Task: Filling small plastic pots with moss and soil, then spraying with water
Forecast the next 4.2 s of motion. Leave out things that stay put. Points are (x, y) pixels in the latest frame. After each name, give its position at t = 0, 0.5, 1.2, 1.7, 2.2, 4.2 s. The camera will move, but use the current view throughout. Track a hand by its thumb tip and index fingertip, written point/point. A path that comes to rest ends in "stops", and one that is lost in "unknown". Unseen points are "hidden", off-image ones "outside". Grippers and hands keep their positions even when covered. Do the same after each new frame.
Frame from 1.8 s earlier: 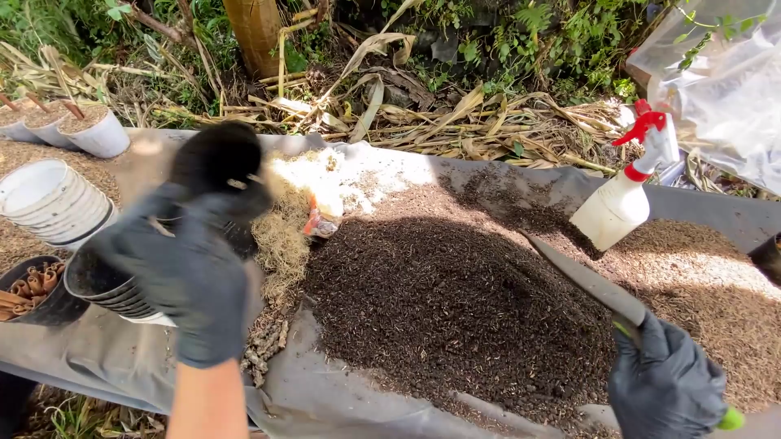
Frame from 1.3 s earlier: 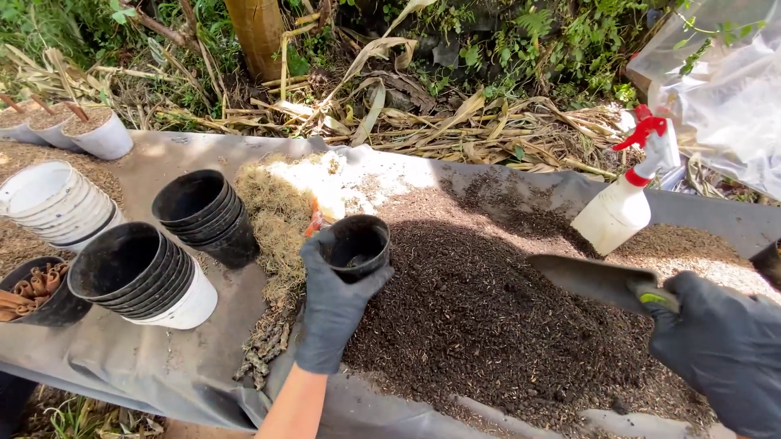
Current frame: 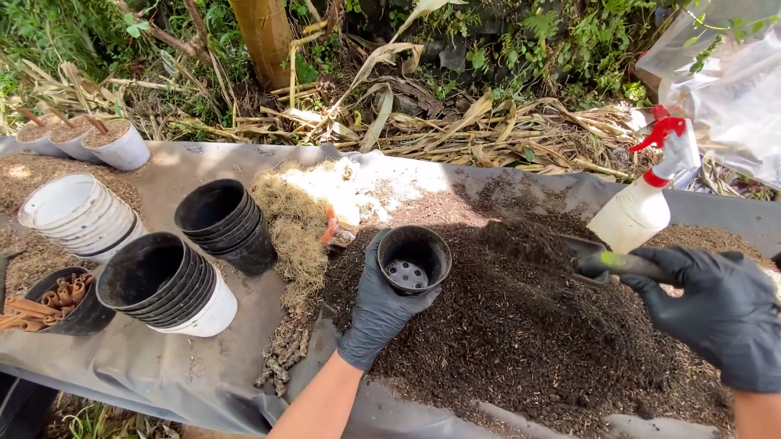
small black plastic pot: (414, 261) (397, 270) (410, 271) (412, 270) (412, 268) (412, 253)
garden trowel with gray and green handle: (602, 259) (501, 235) (492, 267) (478, 251) (489, 247) (560, 250)
left hand: (435, 289)/(393, 230) (437, 292)/(395, 231) (439, 297)/(405, 237) (443, 297)/(408, 236) (439, 296)/(410, 237) (439, 280)/(402, 227)
right hand: (626, 273)/(626, 258) (540, 234)/(541, 218) (562, 268)/(498, 254) (538, 249)/(478, 240) (606, 212)/(537, 232) (597, 247)/(586, 237)

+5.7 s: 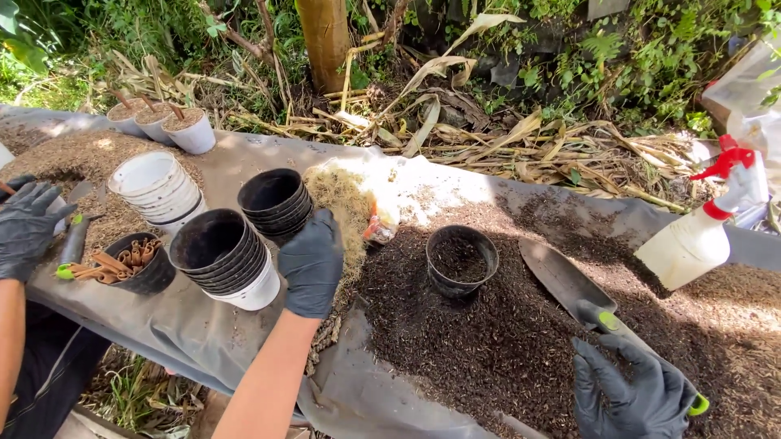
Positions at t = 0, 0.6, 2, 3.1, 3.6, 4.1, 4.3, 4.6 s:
small black plastic pot: (461, 261) (461, 261) (459, 278) (457, 275) (465, 274) (451, 264) stops
garden trowel with gray and green handle: (600, 316) (600, 316) (600, 316) (600, 316) (600, 316) (618, 327) (695, 325) (707, 360)
small tuft of dry moss: hidden (490, 285) (456, 269) (457, 281) (466, 281) (455, 271) stops
left hand: (334, 223)/(329, 223) (472, 273)/(478, 268) (475, 307)/(454, 242) (480, 304)/(455, 240) (479, 304)/(453, 242) (472, 291)/(441, 237) stops
right hand: (584, 355)/(584, 340) (499, 307)/(519, 250) (451, 274)/(468, 249) (470, 279)/(481, 284) (578, 309)/(557, 294) (639, 367)/(659, 360) (706, 357)/(730, 371) (726, 384)/(725, 415)

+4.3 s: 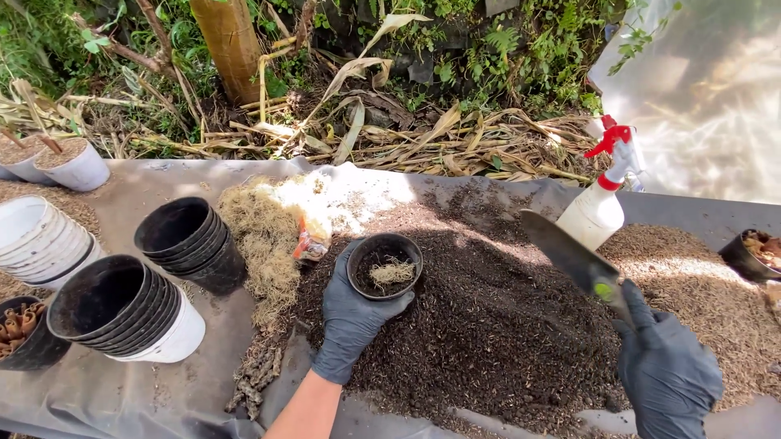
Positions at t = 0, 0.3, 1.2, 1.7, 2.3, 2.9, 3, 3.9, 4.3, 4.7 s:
small black plastic pot: (384, 267) (383, 264) (368, 262) (372, 263) (395, 271) (396, 273) stops
garden trowel with gray and green handle: (600, 284) (615, 312) (496, 232) (524, 262) (620, 289) (554, 290) (553, 292) (531, 237) (475, 239) (472, 232)
small tuft of dry moss: (390, 273) (389, 269) (376, 265) (379, 267) (399, 276) (401, 278) (401, 278) (400, 275) hidden hidden
left hand: (409, 292)/(367, 241) (410, 286)/(366, 239) (399, 286)/(349, 239) (401, 282)/(353, 237) (418, 296)/(375, 244) (421, 297)/(381, 245) (421, 299)/(381, 243) (424, 297)/(381, 243) stops
right hand: (616, 307)/(636, 315) (635, 326)/(638, 354) (512, 249)/(512, 235) (544, 284)/(545, 279) (654, 320)/(645, 289) (574, 308)/(569, 287) (573, 315)/(575, 288) (576, 244)/(578, 219) (526, 232)/(528, 209) (533, 228)/(516, 202)

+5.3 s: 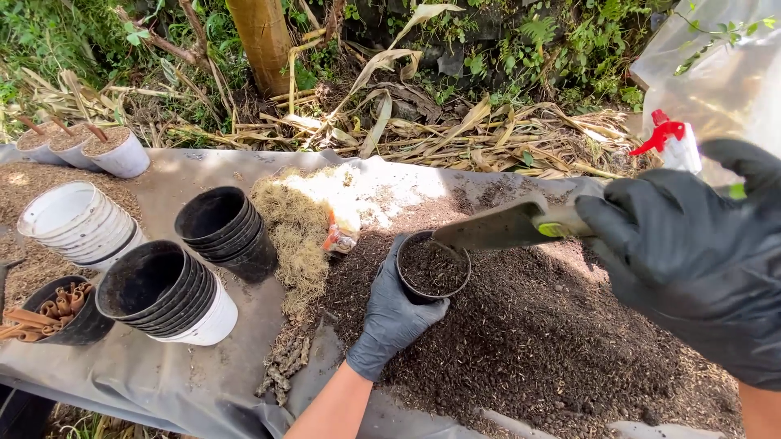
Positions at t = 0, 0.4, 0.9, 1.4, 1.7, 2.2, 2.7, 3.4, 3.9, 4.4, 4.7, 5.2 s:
garden trowel with gray and green handle: (544, 224) (593, 230) (596, 248) (585, 292) (574, 262) (494, 237) (504, 219) (552, 272) (507, 257) stops
white spray bottle with red trigger: (675, 156) (675, 156) (675, 156) (675, 156) (675, 156) (675, 156) (675, 156) (675, 156) (675, 156) (626, 195) (579, 243) (572, 351)
left hand: (450, 294)/(421, 233) (453, 287)/(407, 235) (444, 286)/(402, 234) (457, 292)/(407, 232) (455, 290)/(405, 236) (455, 288)/(407, 237) (416, 259)/(416, 234) (455, 287)/(412, 238) (452, 292)/(414, 240) stops
right hand: (600, 227)/(601, 201) (630, 263)/(621, 221) (632, 283)/(634, 244) (606, 319)/(612, 287) (613, 284)/(625, 258) (600, 259)/(582, 232) (602, 253)/(577, 227) (577, 292)/(581, 279) (642, 206)/(680, 199) (626, 155)/(628, 143) (614, 232)/(604, 181) (525, 311)/(502, 287)

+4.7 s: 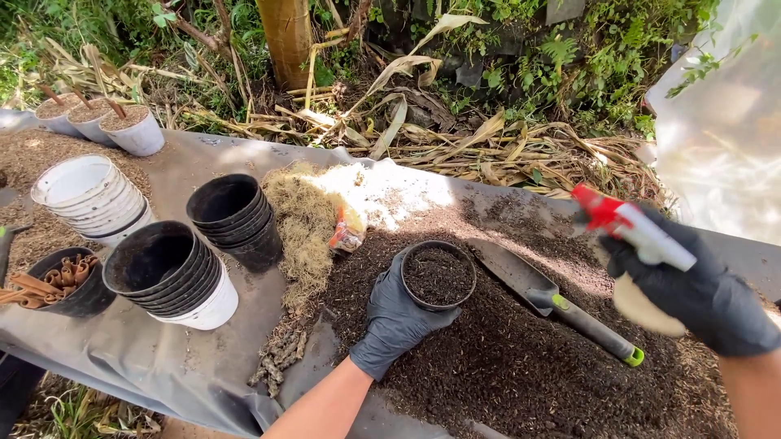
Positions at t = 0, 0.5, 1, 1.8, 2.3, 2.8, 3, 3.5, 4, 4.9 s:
white spray bottle with red trigger: (647, 274) (592, 362) (588, 369) (597, 344) (577, 340) (552, 352) (554, 363) (552, 375) (581, 385) (602, 375)
right hand: (624, 259)/(618, 207) (528, 329)/(507, 303) (503, 337)/(487, 291) (506, 302)/(492, 261) (483, 298)/(473, 270) (464, 315)/(453, 284) (461, 325)/(452, 298) (470, 349)/(481, 342) (493, 359)/(491, 335) (521, 330)/(503, 335)

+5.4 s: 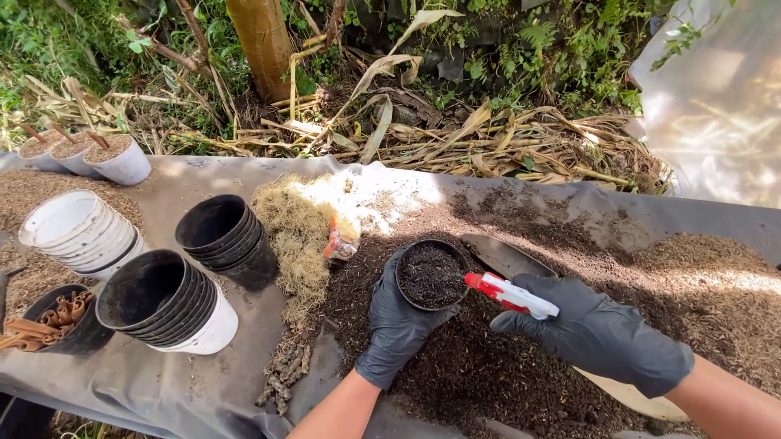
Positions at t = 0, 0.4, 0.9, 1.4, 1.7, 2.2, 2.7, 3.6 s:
white spray bottle with red trigger: (589, 357) (598, 359) (594, 367) (584, 363) (585, 354) (572, 331) (550, 361) (594, 364)
left hand: (456, 302)/(408, 248) (455, 305)/(409, 250) (436, 289)/(411, 250) (458, 304)/(411, 249) (447, 307)/(413, 253) (460, 307)/(417, 249) (456, 304)/(413, 250) (418, 274)/(416, 250)
right hand: (499, 324)/(490, 309) (512, 318)/(497, 279) (501, 330)/(503, 313) (494, 322)/(479, 310) (490, 317)/(488, 303) (481, 288)/(475, 266) (470, 332)/(466, 327) (515, 321)/(499, 289)

